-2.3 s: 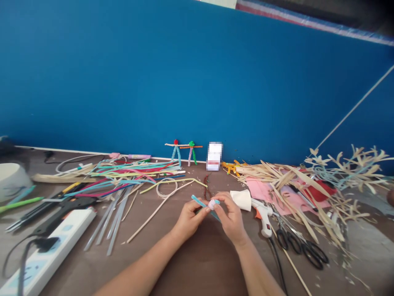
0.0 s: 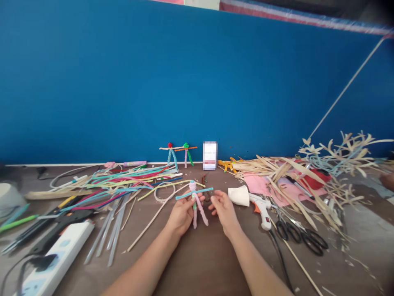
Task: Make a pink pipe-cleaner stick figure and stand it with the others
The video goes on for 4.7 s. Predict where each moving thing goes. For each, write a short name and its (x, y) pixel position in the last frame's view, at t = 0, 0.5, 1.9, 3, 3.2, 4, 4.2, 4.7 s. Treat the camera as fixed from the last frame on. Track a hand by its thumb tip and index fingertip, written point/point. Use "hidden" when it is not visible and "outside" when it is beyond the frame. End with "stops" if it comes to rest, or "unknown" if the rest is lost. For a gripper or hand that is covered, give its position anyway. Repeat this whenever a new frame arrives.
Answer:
pink pipe-cleaner stick figure with blue arms: (195, 198) (195, 197) (193, 187) (185, 191) (192, 186) (187, 179) (165, 152) (151, 150)
left hand: (197, 198)/(196, 192) (198, 198)/(201, 195) (198, 195)/(201, 192) (189, 190)/(194, 189) (196, 189)/(200, 192) (186, 174)/(184, 177) (164, 150)/(163, 151) (151, 149)/(150, 151)
right hand: (212, 197)/(212, 193) (200, 213)/(199, 214) (198, 211)/(198, 215) (198, 212)/(196, 213) (197, 212)/(195, 206) (197, 211)/(196, 208) (197, 212)/(195, 209) (196, 213)/(194, 212)

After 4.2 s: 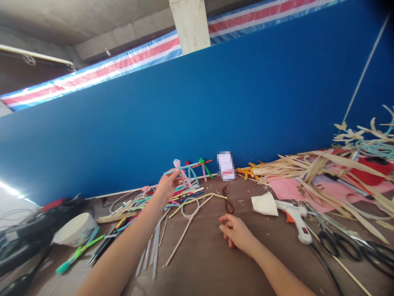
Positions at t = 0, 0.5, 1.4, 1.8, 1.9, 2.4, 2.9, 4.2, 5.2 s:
pink pipe-cleaner stick figure with blue arms: (182, 173) (173, 171) stops
cream pipe cleaner: (187, 228) (187, 228) (187, 228) (187, 228) (187, 228) (195, 213) (191, 234) (252, 219) (219, 219)
left hand: (181, 171)/(180, 171) (172, 170)/(172, 172) (171, 175)/(170, 174) (194, 204)/(195, 200) (196, 216)/(197, 209) (188, 226)/(193, 222) (191, 242)/(196, 234) (238, 240)/(238, 244) (215, 219)/(216, 220)
right hand: (221, 226)/(219, 222) (220, 227)/(219, 226) (220, 227)/(218, 227) (220, 228)/(218, 227) (220, 228)/(218, 227) (221, 228)/(218, 227) (221, 227)/(219, 227) (268, 194)/(261, 195) (216, 203)/(212, 206)

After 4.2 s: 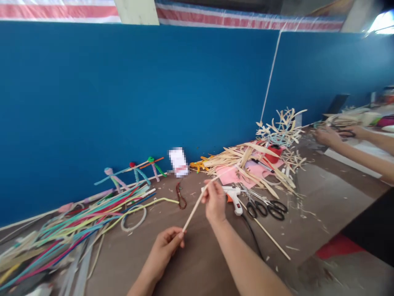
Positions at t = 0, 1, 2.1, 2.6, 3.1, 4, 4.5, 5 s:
cream pipe cleaner: (195, 209) (165, 218) (125, 218) (129, 215) (115, 215) (118, 219) (121, 222) (165, 222)
pale yellow pipe cleaner: (137, 208) (137, 208) (137, 208) (137, 208) (129, 207) (126, 194) (123, 185) (157, 197)
left hand: (185, 233)/(187, 236) (163, 220)/(166, 219) (127, 224)/(131, 216) (130, 218)/(133, 211) (121, 212)/(122, 216) unknown
right hand: (210, 182)/(205, 184) (165, 202)/(162, 207) (172, 213)/(172, 213) (171, 213)/(169, 210) (170, 211)/(168, 211) (171, 207)/(167, 209) (169, 203)/(166, 204) (171, 200)/(170, 204)

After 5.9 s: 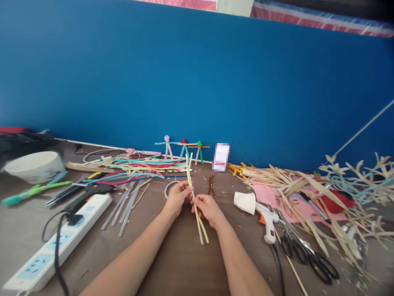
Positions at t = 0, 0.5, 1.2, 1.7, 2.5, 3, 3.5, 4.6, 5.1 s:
cream pipe cleaner: (193, 196) (189, 211) (196, 220) (202, 236) (201, 242) (200, 242) (173, 203) (180, 183) (172, 176)
pale yellow pipe cleaner: (193, 195) (190, 212) (197, 220) (203, 236) (201, 235) (201, 243) (175, 205) (181, 184) (175, 177)
left hand: (194, 187)/(192, 183) (174, 175)/(176, 175) (180, 179)/(183, 176) (192, 186)/(195, 185) (193, 188)/(195, 185) (191, 185)/(193, 187) (146, 171)/(145, 172) (181, 180)/(184, 182) (176, 179)/(179, 180)
right hand: (193, 197)/(192, 204) (189, 216)/(192, 218) (188, 209)/(188, 210) (192, 197)/(193, 204) (191, 201)/(194, 208) (188, 204)/(188, 208) (186, 221)/(185, 228) (194, 205)/(191, 211) (200, 196)/(197, 201)

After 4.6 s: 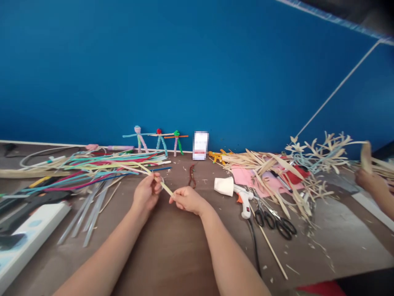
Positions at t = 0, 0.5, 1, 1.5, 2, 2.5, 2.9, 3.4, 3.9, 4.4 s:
cream pipe cleaner: (154, 177) (144, 171) (163, 182) (172, 190) (184, 187) stops
pale yellow pipe cleaner: (155, 178) (144, 171) (161, 182) (173, 192) (184, 189) stops
left hand: (156, 174)/(159, 176) (150, 174)/(153, 174) (164, 178)/(167, 177) (173, 185)/(176, 186) (175, 182)/(177, 175) (145, 178)/(147, 176) (166, 159)/(165, 154) (105, 145)/(109, 142) (105, 158)/(107, 152) (100, 171)/(100, 164)
right hand: (172, 197)/(169, 204) (179, 187)/(175, 193) (170, 201)/(171, 207) (172, 199)/(168, 205) (182, 185)/(179, 190) stops

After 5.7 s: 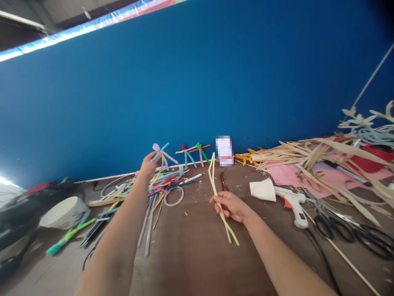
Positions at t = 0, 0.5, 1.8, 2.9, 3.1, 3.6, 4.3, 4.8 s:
pink pipe-cleaner stick figure with blue arms: (161, 154) (157, 156) (172, 157) stops
cream pipe cleaner: (216, 195) (216, 195) (215, 196) (224, 228) stops
pale yellow pipe cleaner: (217, 197) (216, 196) (216, 197) (225, 232) stops
left hand: (163, 154)/(164, 155) (157, 155)/(157, 154) (167, 159)/(165, 158) (226, 224)/(228, 237) (224, 223)/(229, 225) (227, 225)/(227, 228) (223, 221)/(224, 223) (224, 218)/(224, 223)
right hand: (213, 197)/(211, 202) (214, 197)/(211, 202) (213, 198)/(210, 203) (224, 235)/(224, 245) (224, 232)/(227, 242) (223, 228)/(225, 240) stops

